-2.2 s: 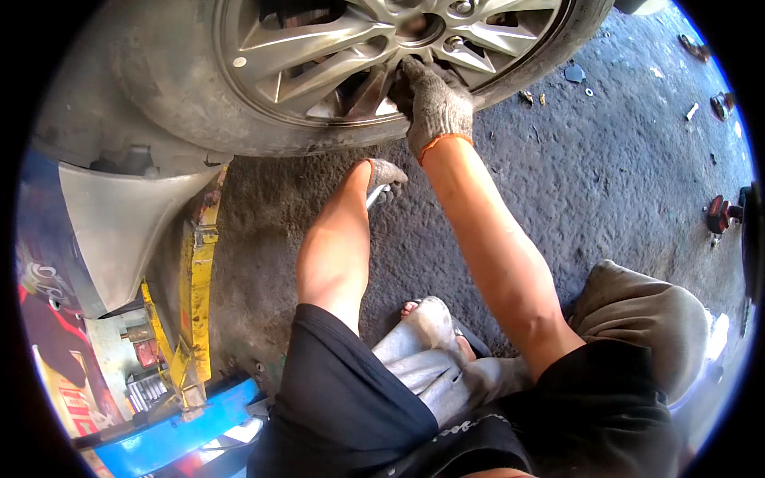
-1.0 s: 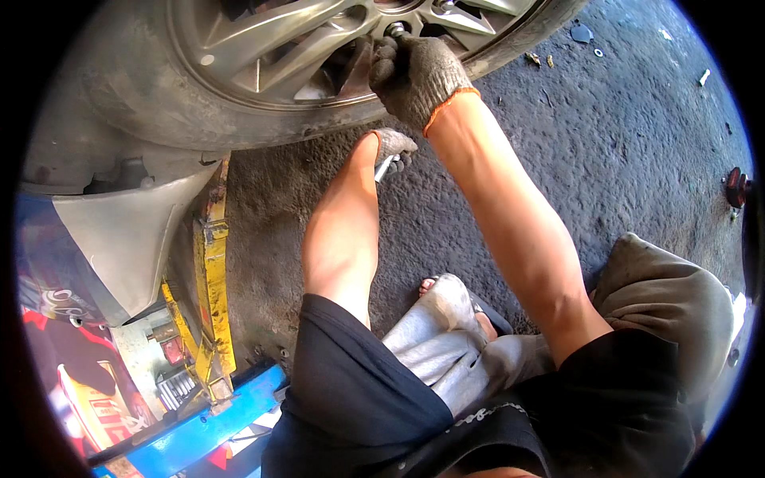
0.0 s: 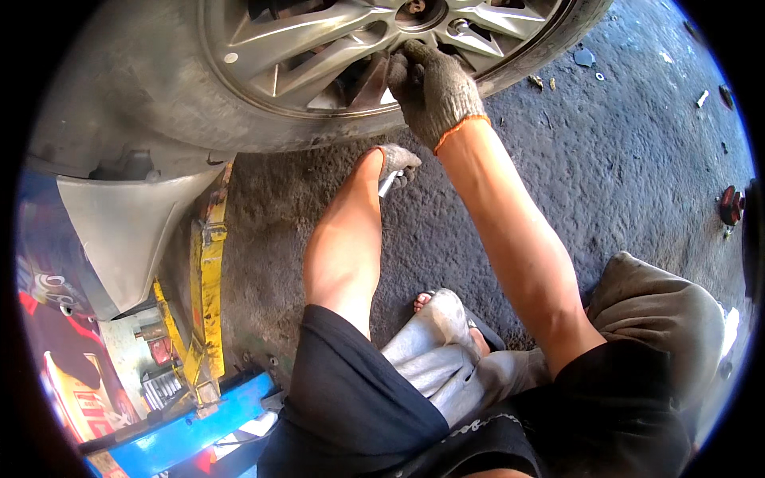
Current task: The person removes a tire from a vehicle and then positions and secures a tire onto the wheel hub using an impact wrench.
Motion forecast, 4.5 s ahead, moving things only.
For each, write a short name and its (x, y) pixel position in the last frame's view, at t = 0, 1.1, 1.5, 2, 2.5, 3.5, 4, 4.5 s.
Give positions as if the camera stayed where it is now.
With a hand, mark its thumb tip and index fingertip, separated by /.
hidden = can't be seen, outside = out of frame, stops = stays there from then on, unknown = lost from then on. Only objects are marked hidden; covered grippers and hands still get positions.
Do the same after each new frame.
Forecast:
right hand: (412, 44)/(401, 53) (415, 45)/(407, 51) (418, 44)/(409, 55) (421, 44)/(409, 55) (420, 40)/(407, 55) (412, 51)/(404, 70) (412, 50)/(403, 64) (419, 43)/(410, 56)

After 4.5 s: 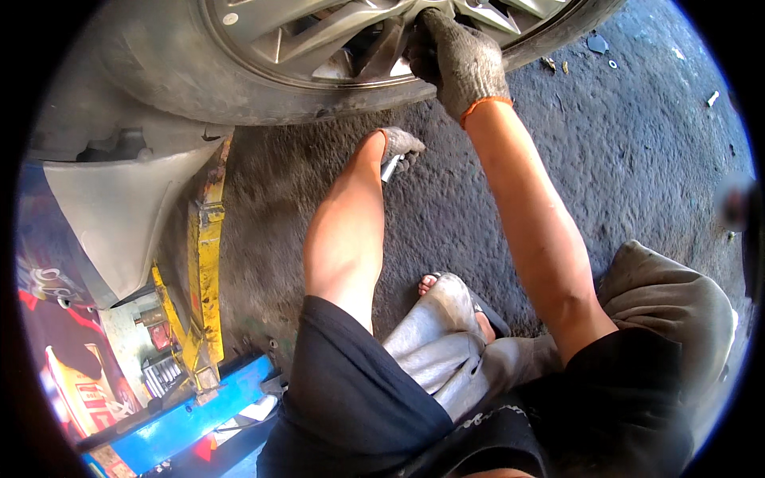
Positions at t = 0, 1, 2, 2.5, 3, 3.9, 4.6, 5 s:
chrome lug nut: (427, 14) (424, 14) (403, 25) (393, 31) (404, 31) (416, 33) (446, 11) hidden
steel deep socket: (391, 167) (391, 169) (388, 169) (378, 177) (385, 172) (389, 167) (401, 151) (406, 150)
left hand: (425, 148)/(418, 155) (427, 150)/(420, 157) (423, 147)/(416, 154) (423, 141)/(420, 149) (427, 141)/(421, 147) (421, 149)/(416, 156) (433, 104)/(437, 120) (443, 122)/(440, 137)
right hand: (430, 16)/(419, 30) (422, 10)/(412, 35) (415, 21)/(427, 13) (406, 29)/(412, 31) (412, 28)/(427, 27) (418, 25)/(425, 39) (432, 118)/(437, 115) (390, 3)/outside

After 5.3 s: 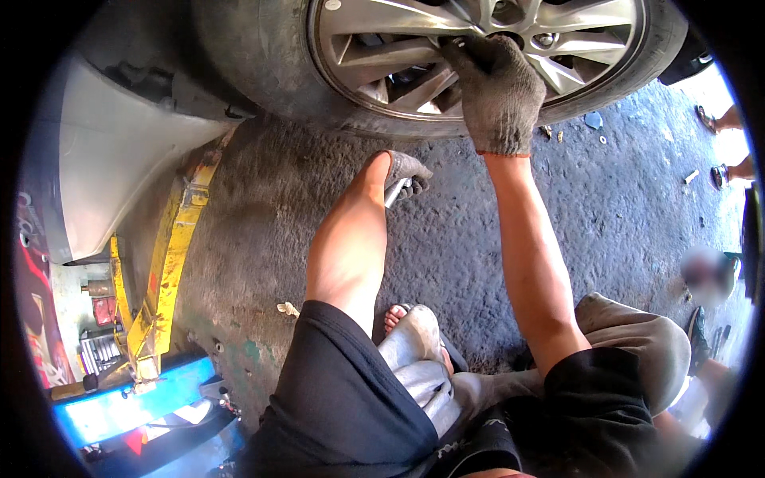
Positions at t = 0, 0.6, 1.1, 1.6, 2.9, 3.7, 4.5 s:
chrome lug nut: (458, 42) (471, 40) (475, 38) (461, 40) (452, 41) (455, 41) hidden
steel deep socket: (394, 192) (398, 195) (399, 194) (401, 195) (401, 193) (400, 191) (414, 184)
left hand: (433, 176)/(428, 188) (428, 188)/(420, 196) (424, 188)/(417, 196) (425, 191)/(418, 199) (426, 186)/(419, 195) stops
right hand: (451, 50)/(466, 45) (455, 41)/(467, 58) (460, 40)/(471, 52) (449, 43)/(465, 46) (463, 38)/(447, 67) (449, 48)/(464, 42) (454, 39)/(471, 60)

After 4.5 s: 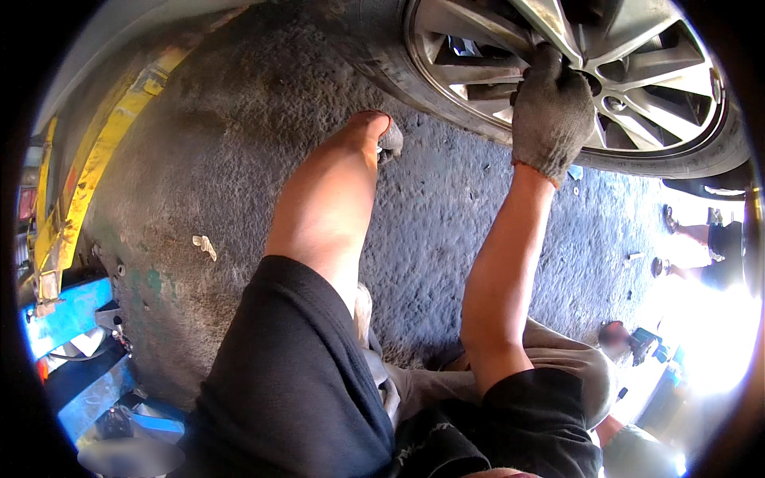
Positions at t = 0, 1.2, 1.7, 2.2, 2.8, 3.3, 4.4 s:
chrome lug nut: hidden hidden hidden (417, 151) (421, 139) (450, 153) (455, 160)
steel deep socket: (380, 151) (374, 149) (384, 153) (387, 148) (380, 146) (405, 156) (419, 157)
left hand: (394, 153)/(387, 158) (388, 150)/(380, 156) (402, 161)/(396, 164) (420, 149)/(415, 154) (433, 129)/(427, 134) (462, 145)/(452, 146) (468, 139)/(462, 149)
right hand: (548, 48)/(537, 71) (536, 46)/(537, 65) (543, 47)/(548, 63) (538, 46)/(540, 58) (452, 136)/(457, 131) (455, 154)/(457, 153) (445, 163)/(455, 154)

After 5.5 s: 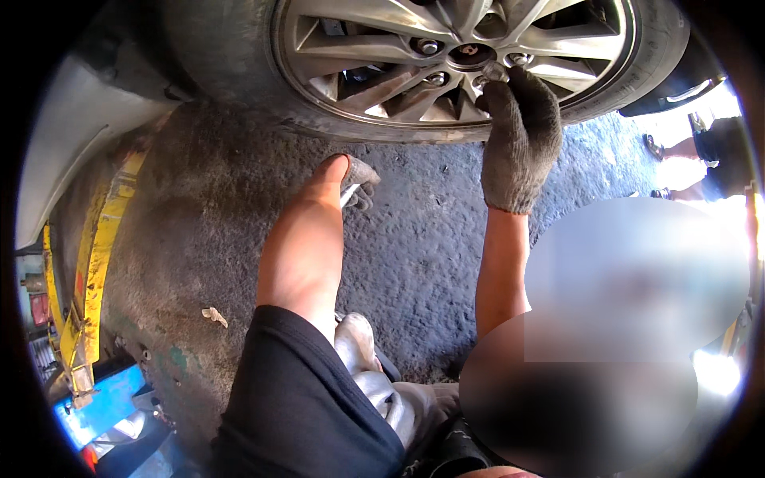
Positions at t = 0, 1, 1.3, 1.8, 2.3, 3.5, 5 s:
chrome lug nut: (494, 74) hidden hidden (436, 221) (477, 115) hidden (477, 48)
steel deep socket: (349, 195) (338, 205) (375, 187) (358, 189) (340, 191) (334, 198) (334, 173)
left hand: (378, 180)/(372, 194) (360, 199)/(353, 207) (396, 182)/(388, 191) (378, 181)/(372, 188) (360, 187)/(356, 195) (354, 193)/(350, 199) (360, 174)/(349, 180)
right hand: (496, 85)/(507, 71) (413, 292)/(421, 273) (410, 308)/(414, 294) (429, 231)/(427, 205) (462, 120)/(471, 109) (483, 33)/(486, 34) (545, 201)/(546, 202)

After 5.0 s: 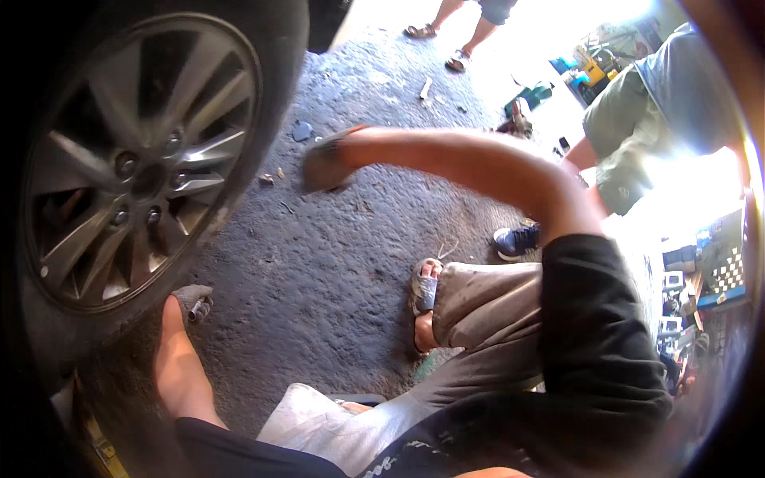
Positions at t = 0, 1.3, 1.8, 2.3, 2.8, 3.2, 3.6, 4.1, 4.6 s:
steel deep socket: (195, 310) (266, 248) (227, 256) (223, 270) (233, 284) (226, 276) (218, 281) (213, 284) (208, 293)
red cordless impact wrench: (516, 122) (362, 200) (287, 280) (294, 283) (291, 293) (310, 293) (300, 292) (297, 290) (291, 289)
left hand: (210, 292)/(208, 304) (261, 229)/(270, 225) (234, 263)/(235, 264) (219, 281)/(224, 266) (220, 277)/(221, 277) (221, 276)/(218, 266) (220, 262)/(214, 260) (215, 264)/(211, 281) (200, 276)/(200, 281)
right hand: (320, 186)/(327, 182) (371, 199)/(351, 207) (310, 309)/(308, 313) (308, 312)/(304, 318) (309, 314)/(291, 332) (319, 327)/(295, 303) (280, 308)/(270, 296) (276, 315)/(264, 299) (276, 336)/(269, 328)

